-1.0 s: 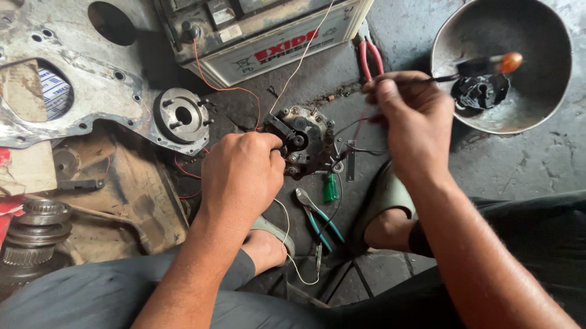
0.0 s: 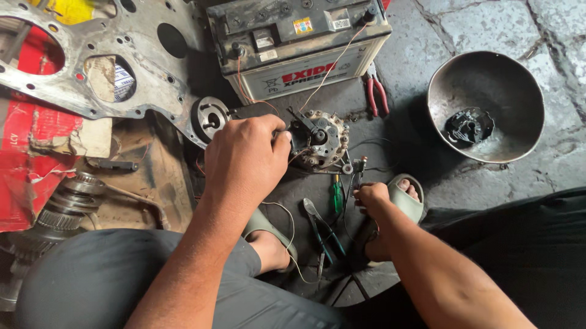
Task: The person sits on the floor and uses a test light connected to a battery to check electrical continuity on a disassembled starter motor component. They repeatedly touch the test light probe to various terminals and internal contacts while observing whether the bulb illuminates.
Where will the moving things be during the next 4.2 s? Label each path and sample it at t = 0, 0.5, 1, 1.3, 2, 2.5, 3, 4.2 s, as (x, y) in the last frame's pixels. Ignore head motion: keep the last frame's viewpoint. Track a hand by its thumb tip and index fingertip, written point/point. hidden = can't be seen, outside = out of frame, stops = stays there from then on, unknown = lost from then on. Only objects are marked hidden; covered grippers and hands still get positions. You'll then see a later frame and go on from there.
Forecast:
test light with amber bulb: (361, 172) (367, 152) (373, 147) (372, 145) (374, 143) (369, 143) stops
left hand: (286, 133)/(280, 125) (286, 128)/(279, 122) (291, 132)/(282, 119) (289, 135)/(282, 123) (302, 154)/(289, 144) (298, 151)/(295, 130) (289, 158)/(294, 123) (220, 312)/(189, 321)
right hand: (345, 186)/(348, 181) (356, 165)/(362, 163) (366, 146)/(375, 142) (358, 141)/(364, 146) (386, 132)/(373, 154) outside/(417, 17) (399, 118)/(391, 106) (474, 93)/(490, 103)

